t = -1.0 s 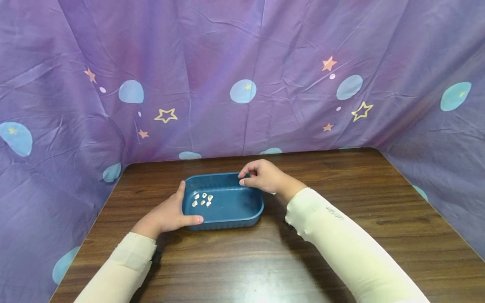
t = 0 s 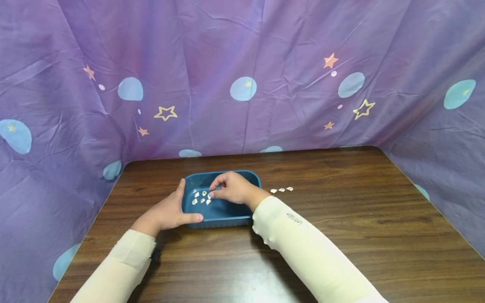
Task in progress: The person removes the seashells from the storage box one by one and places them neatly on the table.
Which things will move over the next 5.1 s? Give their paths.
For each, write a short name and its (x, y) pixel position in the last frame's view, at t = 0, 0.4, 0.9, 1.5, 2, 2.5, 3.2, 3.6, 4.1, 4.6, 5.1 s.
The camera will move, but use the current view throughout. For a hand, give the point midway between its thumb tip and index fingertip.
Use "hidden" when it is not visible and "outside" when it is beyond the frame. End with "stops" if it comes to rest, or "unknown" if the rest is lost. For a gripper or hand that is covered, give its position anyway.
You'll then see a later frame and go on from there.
small white seashell: (208, 202) (208, 202) (208, 202) (211, 203) (214, 206) (214, 206) (214, 205) (211, 199) (214, 187) (235, 179) (257, 179)
right hand: (218, 192) (215, 198) (217, 203) (218, 204) (222, 206) (222, 207) (222, 205) (219, 199) (221, 188) (242, 180) (264, 180)

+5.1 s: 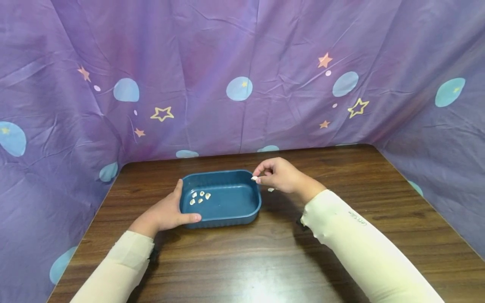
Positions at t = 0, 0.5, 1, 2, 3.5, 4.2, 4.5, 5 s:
small white seashell: (255, 178) (269, 185) (271, 194) stops
right hand: (262, 179) (276, 185) (279, 194) (281, 195) (241, 180) (217, 185) (211, 187) (211, 190)

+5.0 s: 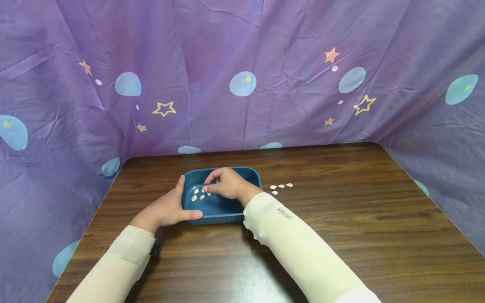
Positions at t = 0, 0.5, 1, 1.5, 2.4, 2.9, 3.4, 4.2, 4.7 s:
small white seashell: (208, 194) (208, 194) (208, 194) (214, 197) (213, 200) (214, 199) (213, 196) (214, 182) (237, 173)
right hand: (213, 187) (215, 192) (216, 193) (221, 196) (222, 199) (223, 199) (222, 196) (223, 183) (246, 174)

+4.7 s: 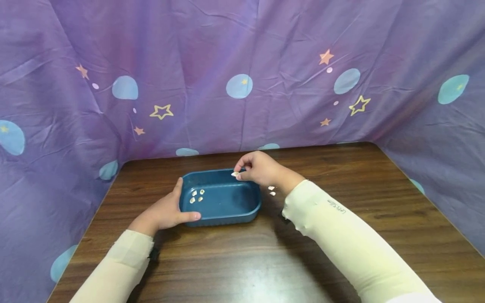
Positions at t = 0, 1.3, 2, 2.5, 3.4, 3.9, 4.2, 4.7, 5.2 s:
small white seashell: (235, 174) (279, 191) stops
right hand: (243, 175) (287, 191) (289, 193) (290, 192) (271, 175) (236, 174) (223, 178) (206, 186) (205, 190)

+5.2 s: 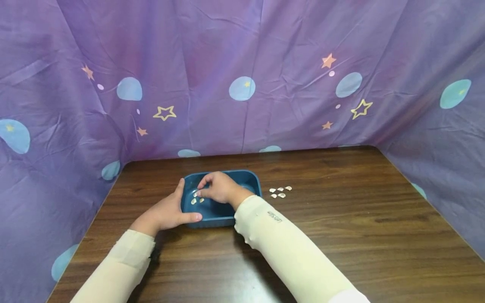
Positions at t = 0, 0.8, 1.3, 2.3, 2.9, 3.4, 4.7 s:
right hand: (207, 192) (209, 202) (211, 204) (213, 204) (213, 204) (213, 204) (210, 196)

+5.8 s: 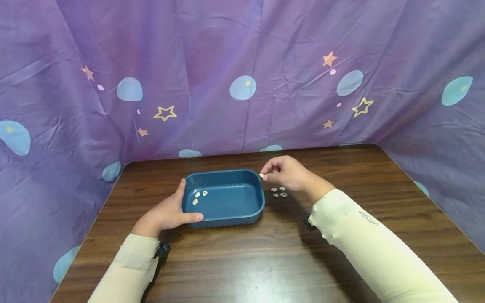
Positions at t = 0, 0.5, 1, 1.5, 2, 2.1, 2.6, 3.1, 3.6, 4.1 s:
small cream seashell: (261, 175) (286, 186) (291, 193) stops
right hand: (269, 177) (293, 187) (298, 193) (300, 192) (299, 192) (297, 190) (268, 176) (236, 179) (219, 182) (209, 186)

